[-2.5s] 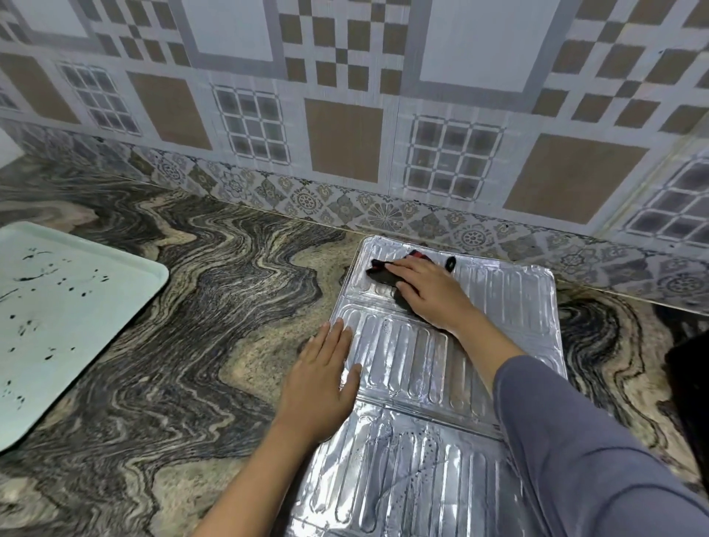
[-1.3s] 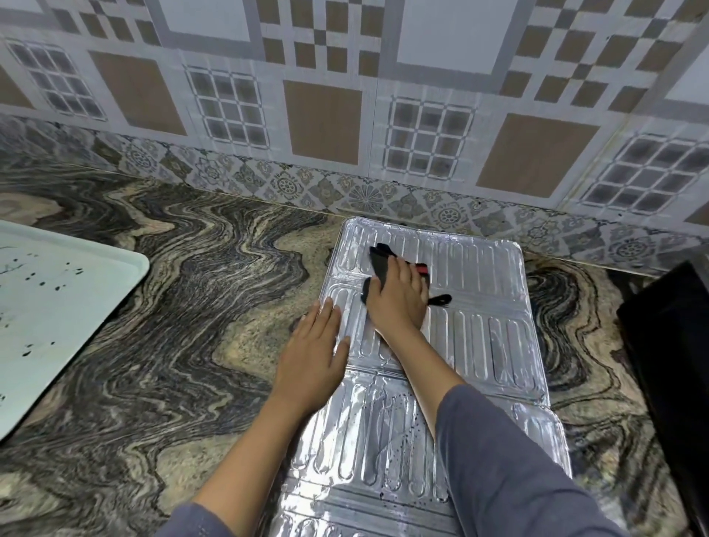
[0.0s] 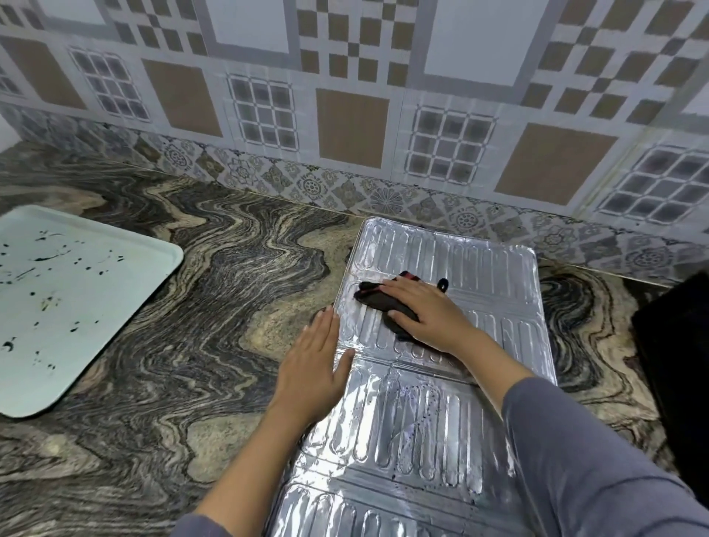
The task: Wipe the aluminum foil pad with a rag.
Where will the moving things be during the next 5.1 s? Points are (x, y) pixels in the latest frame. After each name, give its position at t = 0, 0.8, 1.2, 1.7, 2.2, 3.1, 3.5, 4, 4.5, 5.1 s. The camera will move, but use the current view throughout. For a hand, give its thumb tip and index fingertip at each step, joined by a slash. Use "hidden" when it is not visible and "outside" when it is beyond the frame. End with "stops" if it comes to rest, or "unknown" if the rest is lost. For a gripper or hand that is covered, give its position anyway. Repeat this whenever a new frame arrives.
black rag with red trim: (397, 306) (455, 320) (374, 315) (400, 389) (491, 412) (511, 431) (437, 409) (329, 407) (442, 463) (477, 520)
folding aluminum foil pad: (432, 374) (439, 379) (433, 380) (437, 377) (432, 375) (446, 401) (451, 404) (443, 409) (435, 408) (442, 410)
left hand: (353, 347)/(336, 307) (355, 346)/(338, 309) (350, 345)/(333, 307) (348, 344)/(333, 309) (346, 343)/(332, 312) (306, 485)/(296, 420) (305, 480)/(296, 425) (297, 476)/(289, 421) (293, 478)/(285, 423) (298, 475)/(291, 420)
right hand: (387, 309)/(378, 284) (445, 308)/(461, 293) (364, 315)/(357, 299) (386, 346)/(383, 341) (483, 409)/(500, 377) (497, 423)/(525, 394) (422, 405)/(445, 374) (320, 413)/(316, 374) (432, 468)/(429, 417) (454, 519)/(495, 482)

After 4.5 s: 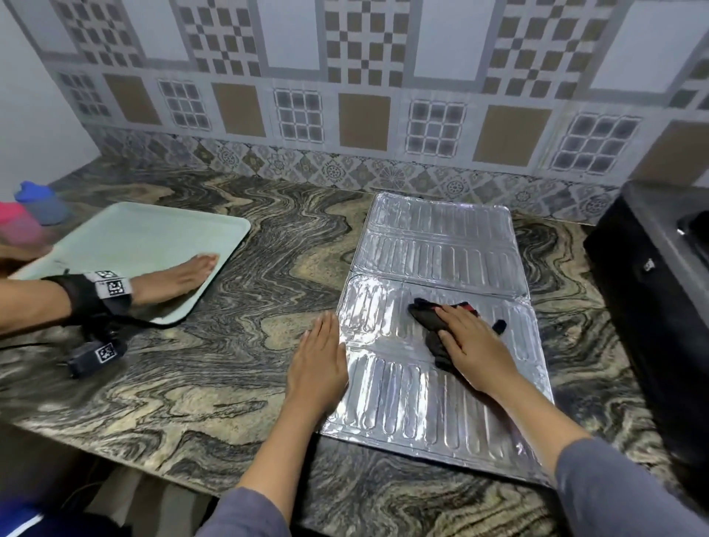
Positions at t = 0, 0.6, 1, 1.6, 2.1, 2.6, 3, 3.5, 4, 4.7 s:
black rag with red trim: (445, 331) (472, 360) (406, 339) (349, 352) (485, 401) (452, 416) (389, 396) (395, 352) (503, 351) (457, 382)
left hand: (342, 341)/(333, 309) (345, 340)/(337, 309) (344, 344)/(338, 311) (317, 379)/(314, 341) stops
right hand: (438, 328)/(434, 307) (455, 357)/(483, 338) (392, 340)/(409, 315) (340, 358)/(342, 327) (477, 403)/(481, 367) (426, 417)/(455, 385) (365, 407)/(385, 367) (385, 355)/(385, 324) (490, 340)/(506, 319) (465, 374)/(492, 353)

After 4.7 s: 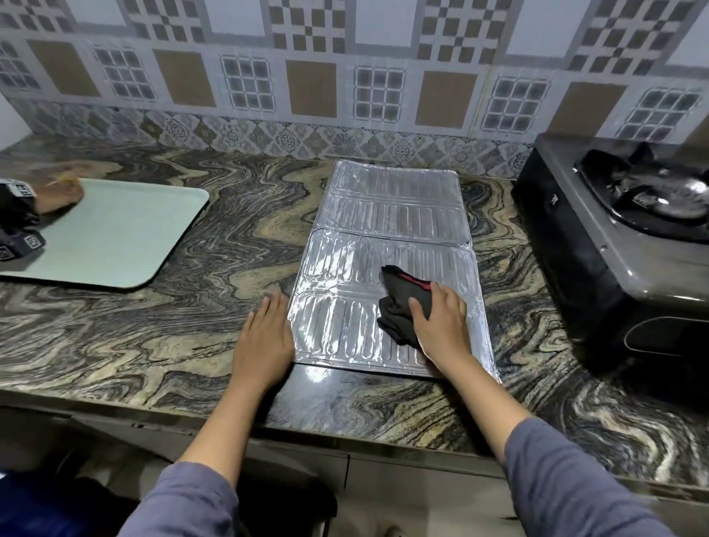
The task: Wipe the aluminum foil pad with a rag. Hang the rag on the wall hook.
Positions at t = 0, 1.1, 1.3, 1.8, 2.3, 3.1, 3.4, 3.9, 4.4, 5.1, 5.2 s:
black rag with red trim: (405, 307) (405, 306) (413, 287) (434, 252) (411, 212) (522, 175) (552, 97) outside outside outside outside
left hand: (285, 319)/(282, 289) (293, 316)/(296, 302) (357, 254)/(353, 231) (422, 215)/(425, 206) (414, 146)/(418, 142) (531, 109)/(544, 81) (590, 5)/outside outside outside outside outside
right hand: (411, 297)/(433, 281) (413, 268)/(412, 264) (411, 251)/(408, 246) (447, 196)/(444, 181) (455, 204)/(451, 200) (580, 83)/(568, 79) (644, 11)/(637, 1) outside outside outside outside

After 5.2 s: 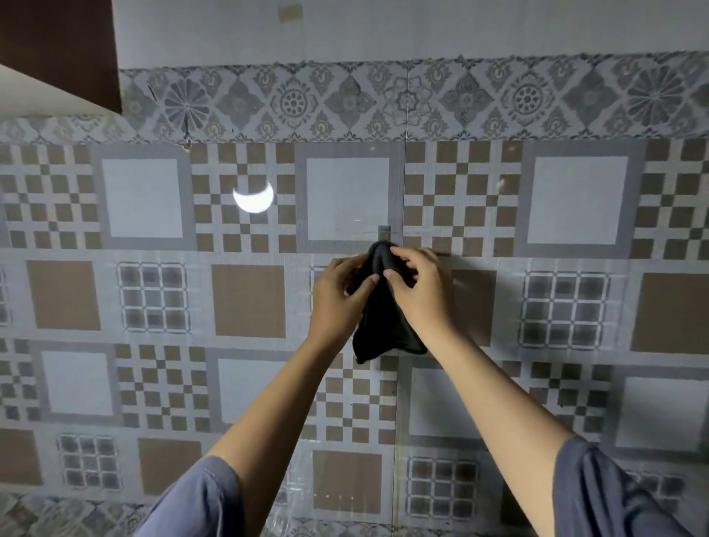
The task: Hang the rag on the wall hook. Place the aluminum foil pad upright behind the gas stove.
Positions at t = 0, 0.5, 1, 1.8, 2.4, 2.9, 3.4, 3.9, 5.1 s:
black rag with red trim: (384, 306) (388, 283) (384, 299) stops
folding aluminum foil pad: outside outside outside outside outside outside outside outside (512, 529)
left hand: (377, 272)/(370, 250) (303, 359)/(293, 335) outside outside outside outside outside outside outside/(393, 508)
right hand: (389, 267)/(390, 246) (346, 297)/(343, 267) outside outside outside outside (333, 502)/(308, 531) (450, 462)/(420, 457) (600, 485)/(569, 434)

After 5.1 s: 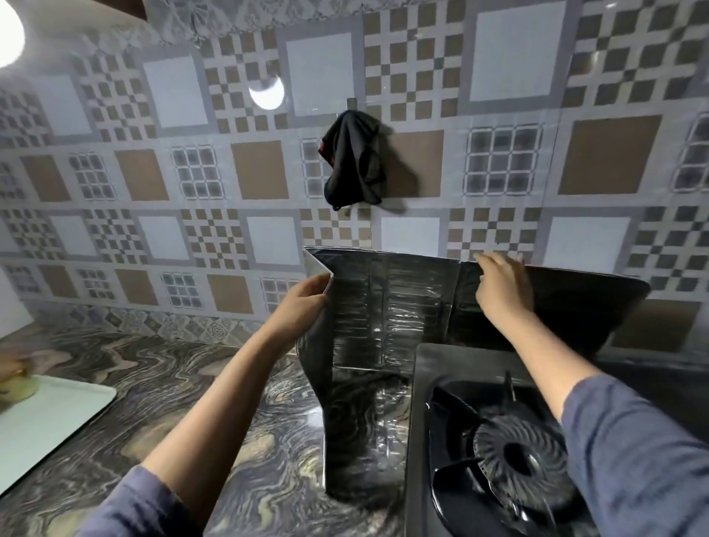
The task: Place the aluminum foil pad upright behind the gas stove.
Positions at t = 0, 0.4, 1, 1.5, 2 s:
folding aluminum foil pad: (438, 316) (445, 316) (496, 302) (517, 301) (514, 300)
left hand: (329, 300)/(335, 272) (332, 310)/(334, 284) (375, 281)/(387, 258) (409, 275)/(421, 258) (417, 263)/(419, 249)
right hand: (494, 282)/(483, 253) (452, 273)/(430, 257) (521, 260)/(495, 243) (521, 254)/(502, 245) (513, 249)/(511, 247)

